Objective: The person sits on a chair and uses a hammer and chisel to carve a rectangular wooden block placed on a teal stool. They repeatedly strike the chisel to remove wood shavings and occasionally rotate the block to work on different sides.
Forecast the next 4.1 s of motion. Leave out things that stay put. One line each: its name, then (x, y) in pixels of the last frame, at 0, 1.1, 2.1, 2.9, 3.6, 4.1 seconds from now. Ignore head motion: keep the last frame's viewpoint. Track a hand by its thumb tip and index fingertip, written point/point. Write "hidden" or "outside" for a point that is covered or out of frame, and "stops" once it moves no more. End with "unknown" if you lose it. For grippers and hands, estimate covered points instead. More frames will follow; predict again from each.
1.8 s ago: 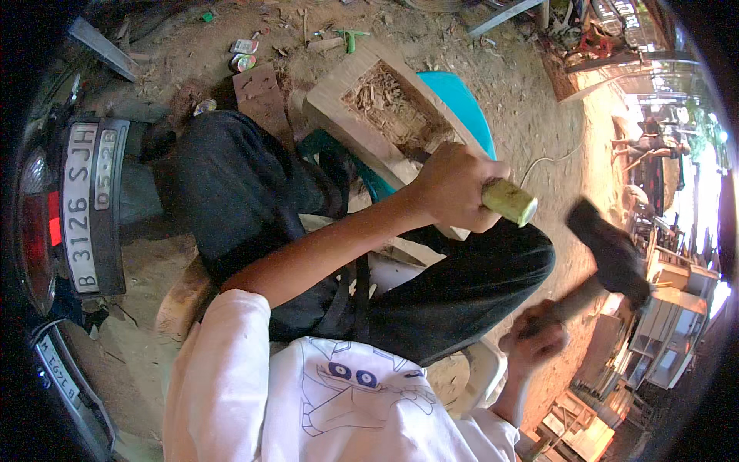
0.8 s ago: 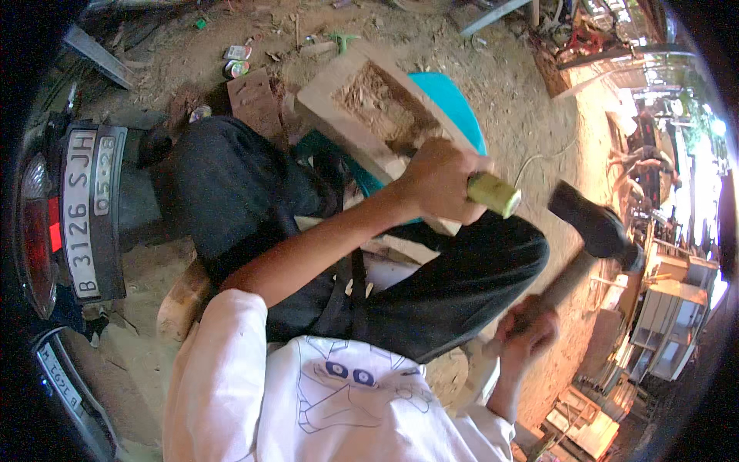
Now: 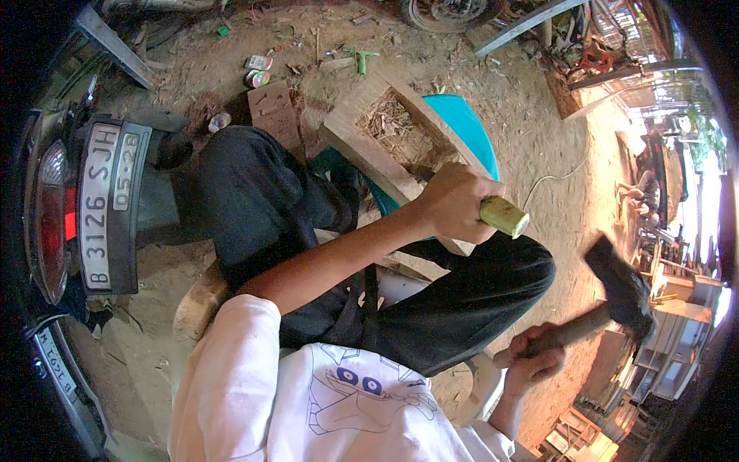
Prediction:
chisel with yellow-green handle: (486, 209) (364, 69) (434, 83) (449, 110) (436, 111) (447, 124)
hammer with wooden handle: (591, 321) (548, 297) (538, 286) stops
carved rectangular wooden block: (410, 156) (416, 160) (431, 175) stops
left hand: (494, 216)/(488, 207) (386, 89)/(347, 84) (470, 57)/(474, 96) (481, 107)/(464, 118) (468, 108)/(442, 124) (467, 104)/(459, 138)
right hand: (555, 345)/(535, 328) (543, 315)/(520, 321) (537, 301)/(513, 309) (537, 307)/(514, 313) (537, 303)/(513, 311) (538, 301)/(514, 309)

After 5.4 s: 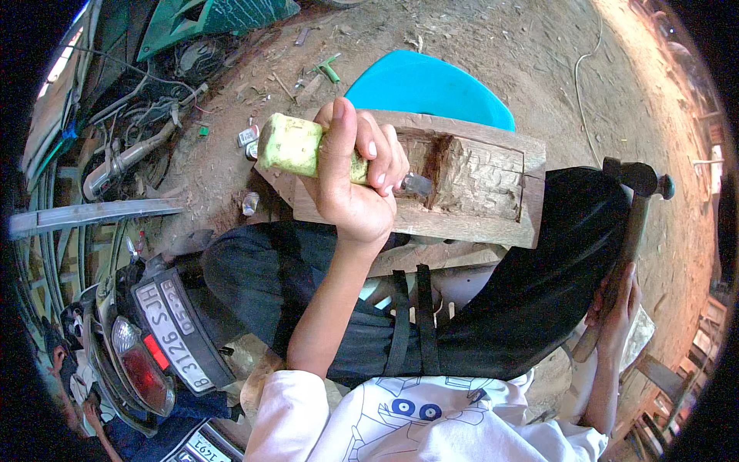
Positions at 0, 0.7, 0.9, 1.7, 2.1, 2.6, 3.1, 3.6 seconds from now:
chisel with yellow-green handle: (335, 158) (336, 164) (338, 164) (372, 160) (329, 160) (332, 174) (331, 176) (304, 183)
left hand: (312, 106)/(359, 150) (303, 114)/(349, 150) (306, 115)/(352, 150) (410, 140)/(396, 149) (352, 125)/(346, 155) (346, 137)/(353, 166) (334, 132)/(348, 162) (302, 128)/(323, 167)

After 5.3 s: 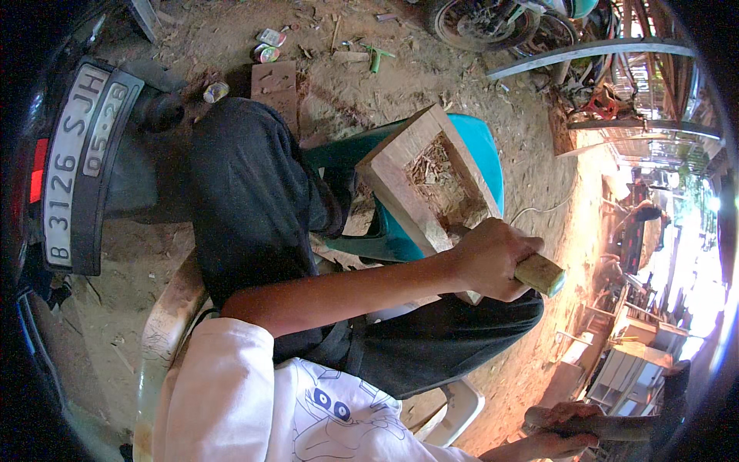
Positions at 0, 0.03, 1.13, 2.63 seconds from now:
hammer with wooden handle: (621, 429) (622, 428) (597, 394) (560, 362)
right hand: (588, 436)/(575, 414) (590, 436)/(578, 413) (569, 401)/(563, 376) (541, 392)/(529, 379)

